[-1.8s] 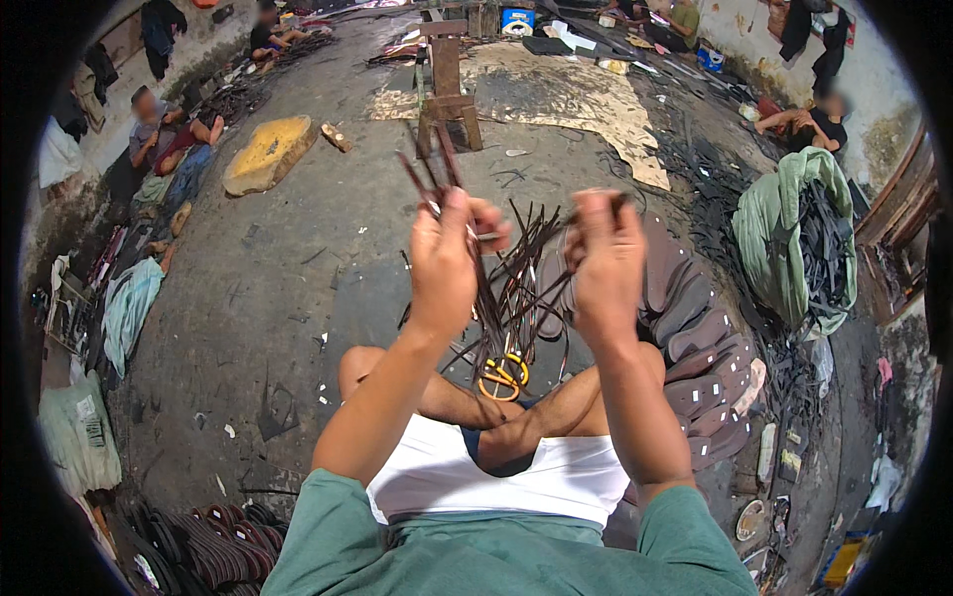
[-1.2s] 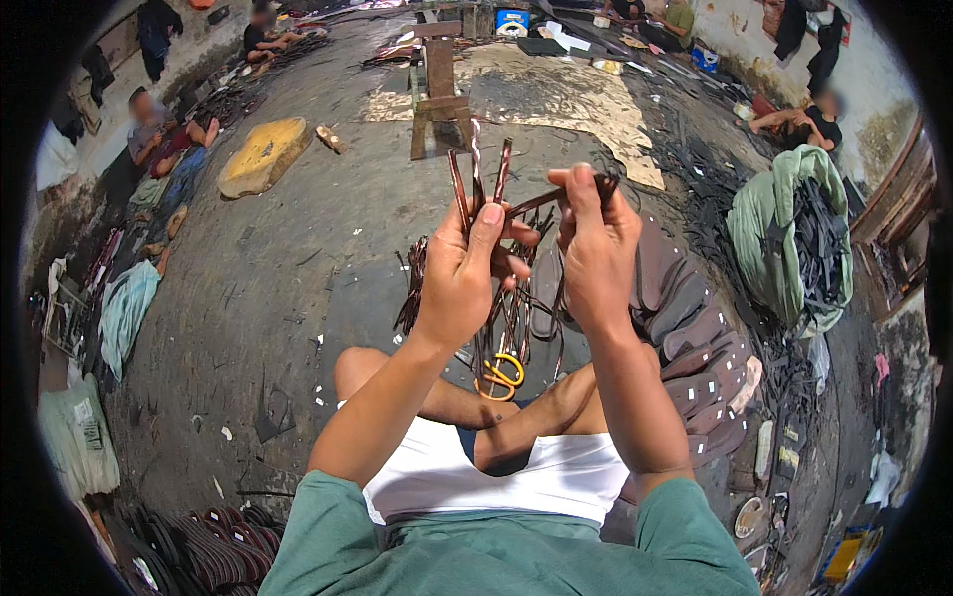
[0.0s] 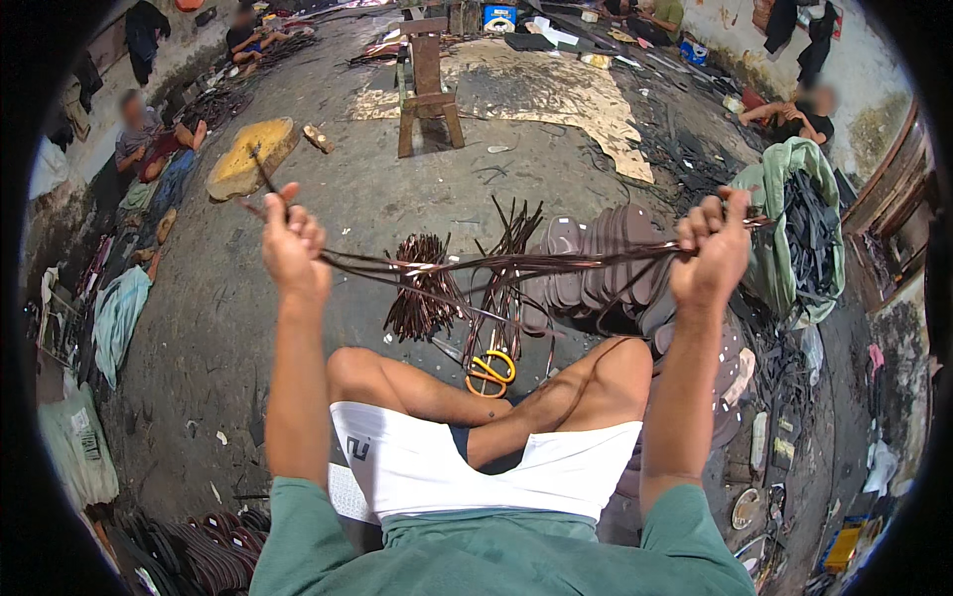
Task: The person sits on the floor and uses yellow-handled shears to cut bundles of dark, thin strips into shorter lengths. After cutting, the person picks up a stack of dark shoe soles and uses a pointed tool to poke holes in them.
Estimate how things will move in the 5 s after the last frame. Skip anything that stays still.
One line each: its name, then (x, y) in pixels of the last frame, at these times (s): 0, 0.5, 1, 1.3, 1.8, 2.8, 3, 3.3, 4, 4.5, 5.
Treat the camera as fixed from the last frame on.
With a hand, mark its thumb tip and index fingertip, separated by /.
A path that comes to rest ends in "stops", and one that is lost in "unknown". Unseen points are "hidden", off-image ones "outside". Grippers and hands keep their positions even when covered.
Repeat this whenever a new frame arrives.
bundle of dark brown strips: (499, 264) (500, 267) (549, 285) (516, 267) (504, 284) (516, 274) (515, 285) (474, 261) (394, 270) (484, 368) (484, 360)
left hand: (274, 197)/(300, 187) (450, 223)/(472, 226) (315, 185)/(343, 182) (475, 217)/(503, 230) (505, 233)/(537, 231) (531, 234)/(549, 275) (547, 255)/(555, 284) (443, 104)/(482, 156) (268, 87)/(289, 99) (513, 340)/(518, 342) (509, 321)/(518, 341)
right hand: (744, 188)/(716, 188) (489, 173)/(483, 188) (658, 170)/(628, 182) (507, 201)/(499, 211) (509, 211)/(503, 201) (536, 181)/(525, 207) (525, 195)/(518, 226) (470, 299)/(468, 250) (512, 376)/(526, 369) (546, 271)/(553, 203) (486, 290)/(471, 259)

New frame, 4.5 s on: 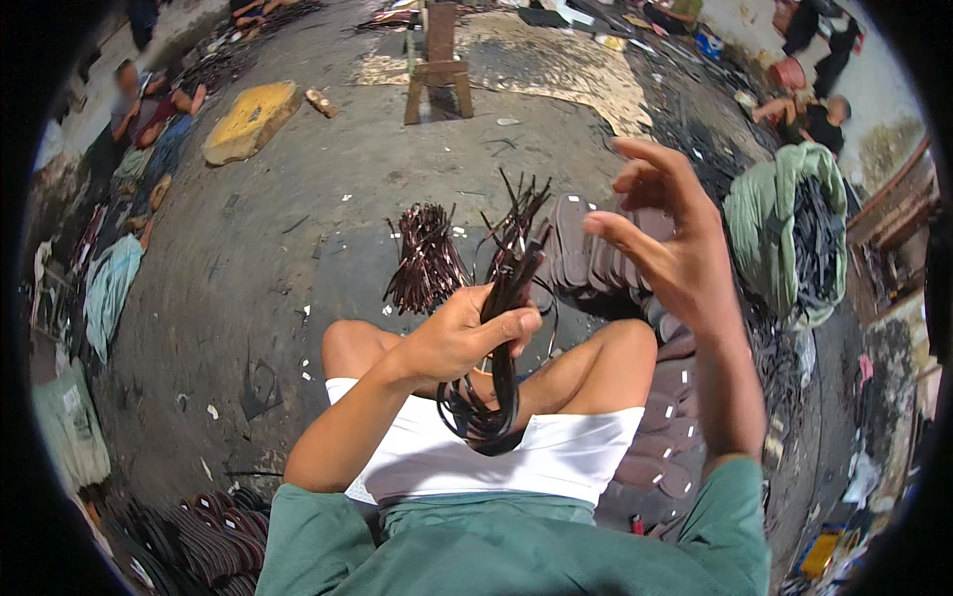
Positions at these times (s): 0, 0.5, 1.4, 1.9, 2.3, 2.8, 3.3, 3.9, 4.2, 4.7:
bundle of dark brown strips: (502, 350) (506, 342) (444, 326) (386, 338) (452, 325) (409, 307) (396, 286) (443, 293) (480, 320) (487, 338)
yellow-handled shears: (495, 346) (495, 346) (495, 346) (495, 346) (495, 346) (475, 341) (493, 364) (511, 361) (533, 349) (544, 353)
left hand: (536, 323)/(538, 325) (535, 302)/(540, 324) (406, 257)/(429, 282) (320, 269)/(358, 293) (464, 339)/(432, 254) (410, 283)/(422, 288) (390, 270)/(413, 254) (470, 321)/(452, 251) (476, 347)/(485, 295) (474, 358)/(507, 300)
right hand: (580, 253)/(593, 181) (514, 268)/(499, 234) (454, 379)/(460, 308) (422, 395)/(423, 361) (492, 334)/(488, 314) (490, 356)/(494, 337) (502, 385)/(516, 378) (558, 411)/(484, 395) (599, 388)/(490, 384) (575, 381)/(498, 396)

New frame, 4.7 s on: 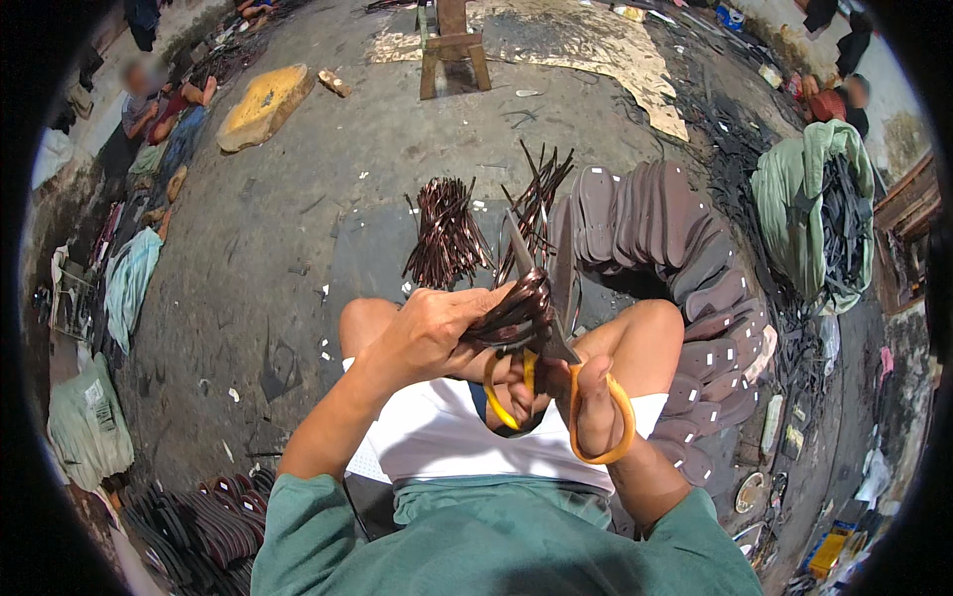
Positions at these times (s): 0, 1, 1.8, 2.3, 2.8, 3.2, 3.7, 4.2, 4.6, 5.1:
bundle of dark brown strips: (503, 317) (458, 263) (461, 269) (455, 277) (456, 271) (469, 287) (488, 317) (449, 280) (455, 288) (446, 286)
yellow-handled shears: (554, 343) (525, 370) (527, 365) (526, 354) (537, 361) (538, 364) (545, 344) (525, 369) (539, 360) (538, 365)
left hand: (490, 337)/(524, 277) (477, 282)/(470, 234) (479, 282)/(479, 276) (463, 293)/(478, 258) (464, 288)/(455, 229) (478, 312)/(481, 265) (494, 324)/(501, 278) (448, 286)/(473, 295) (454, 292)/(482, 264) (438, 279)/(470, 280)
right hand: (595, 367)/(515, 379) (553, 387)/(495, 399) (547, 376)/(493, 393) (541, 366)/(491, 386) (557, 372)/(503, 392) (558, 377)/(506, 391) (571, 357)/(515, 392) (548, 387)/(505, 407) (562, 377)/(517, 395) (561, 376)/(512, 403)

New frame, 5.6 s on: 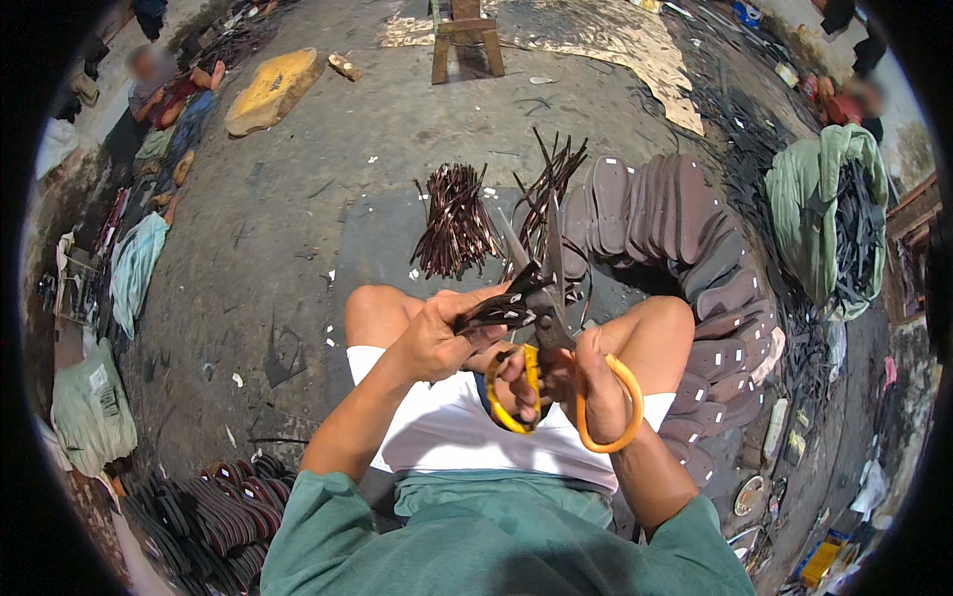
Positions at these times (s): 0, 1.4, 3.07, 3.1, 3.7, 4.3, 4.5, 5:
bundle of dark brown strips: (542, 201) (538, 215) (535, 150) (538, 149) (419, 169) (483, 196) (521, 177) (441, 191)
yellow-handled shears: (552, 334) (505, 311) stops
left hand: (498, 330)/(512, 286) (505, 212)/(501, 215) (548, 116)/(567, 127) (550, 123)/(572, 132) (377, 81)/(399, 98) (489, 118)/(527, 125) (517, 129)/(548, 136) (381, 83)/(401, 98)
right hand: (593, 329)/(514, 376) (525, 209)/(557, 199) (581, 115)/(576, 112) (578, 115)/(572, 115) (808, 159)/(778, 146) (648, 82)/(620, 98) (566, 86)/(558, 104) (784, 146)/(753, 145)

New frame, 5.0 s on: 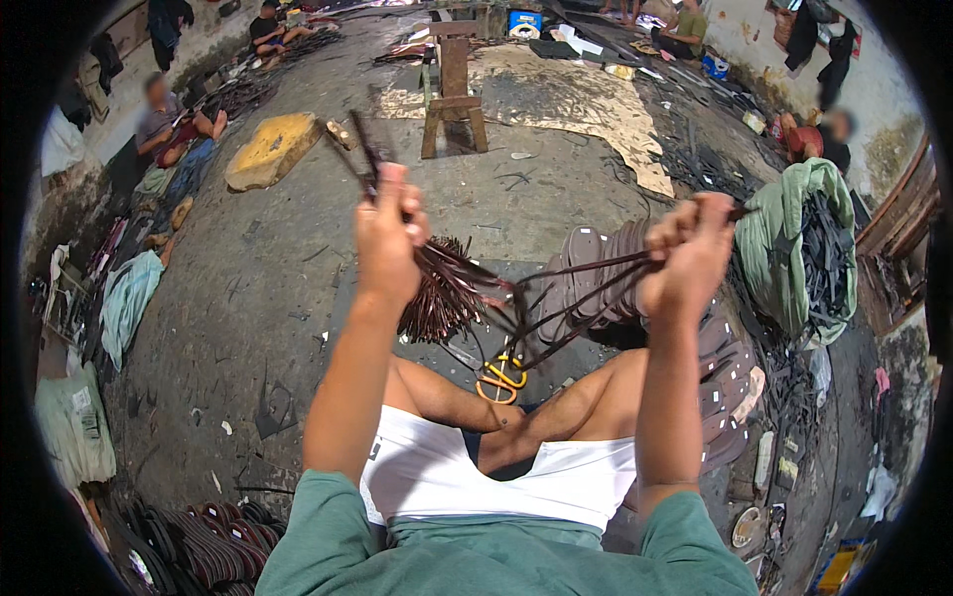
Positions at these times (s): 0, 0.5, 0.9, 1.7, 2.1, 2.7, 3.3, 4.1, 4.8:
bundle of dark brown strips: (435, 261) (325, 246) (499, 241) (500, 250) (488, 284) (534, 264) (693, 285) (541, 285) (561, 294)
left hand: (388, 164)/(403, 178) (293, 184)/(313, 187) (499, 221)/(513, 234) (504, 217)/(525, 221) (436, 182)/(462, 189) (494, 217)/(509, 229) (370, 178)/(390, 188) (515, 215)/(541, 207) (526, 255)/(548, 247)
right hand: (726, 198)/(700, 202) (804, 233)/(790, 230) (535, 166)/(525, 176) (529, 203)/(532, 208) (653, 200)/(637, 204) (570, 179)/(553, 192) (799, 198)/(770, 203) (541, 227)/(528, 224) (546, 207)/(545, 210)

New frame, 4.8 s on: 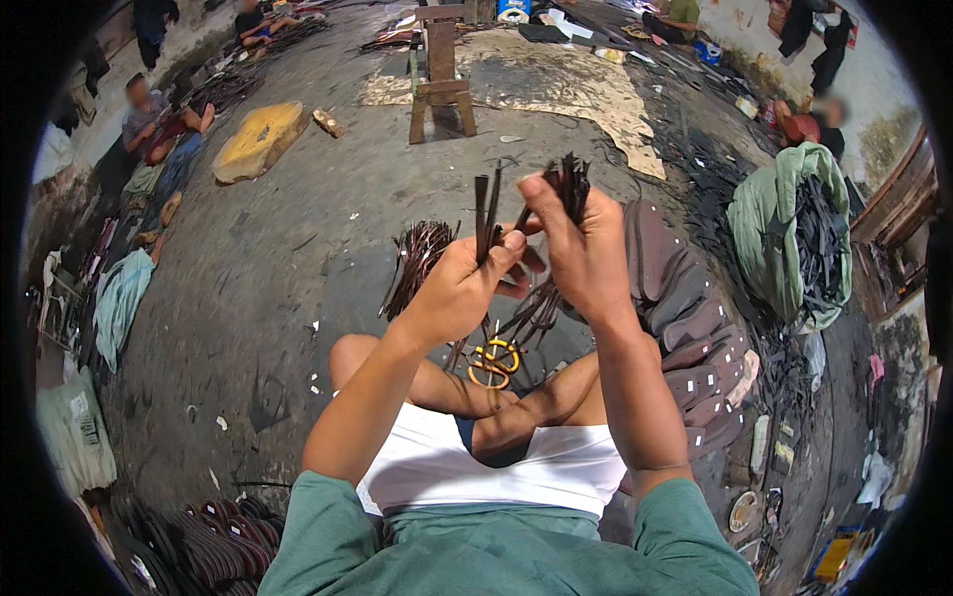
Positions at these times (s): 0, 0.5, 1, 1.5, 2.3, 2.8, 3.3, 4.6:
bundle of dark brown strips: (551, 276) (519, 295) (540, 254) (528, 263) (555, 294) (575, 320) (610, 274) (405, 291)
left hand: (515, 236)/(538, 228) (478, 200)/(502, 175) (514, 277)/(533, 280) (534, 258)/(548, 275) (527, 278)/(544, 304) (557, 294)/(565, 315) (602, 230)/(598, 282) (322, 163)/(346, 167)
right hand: (535, 186)/(534, 190) (487, 253)/(484, 242) (503, 217)/(508, 217) (520, 181)/(508, 193) (560, 186)/(599, 111) (599, 205)/(586, 226) (616, 204)/(629, 132) (520, 431)/(531, 425)

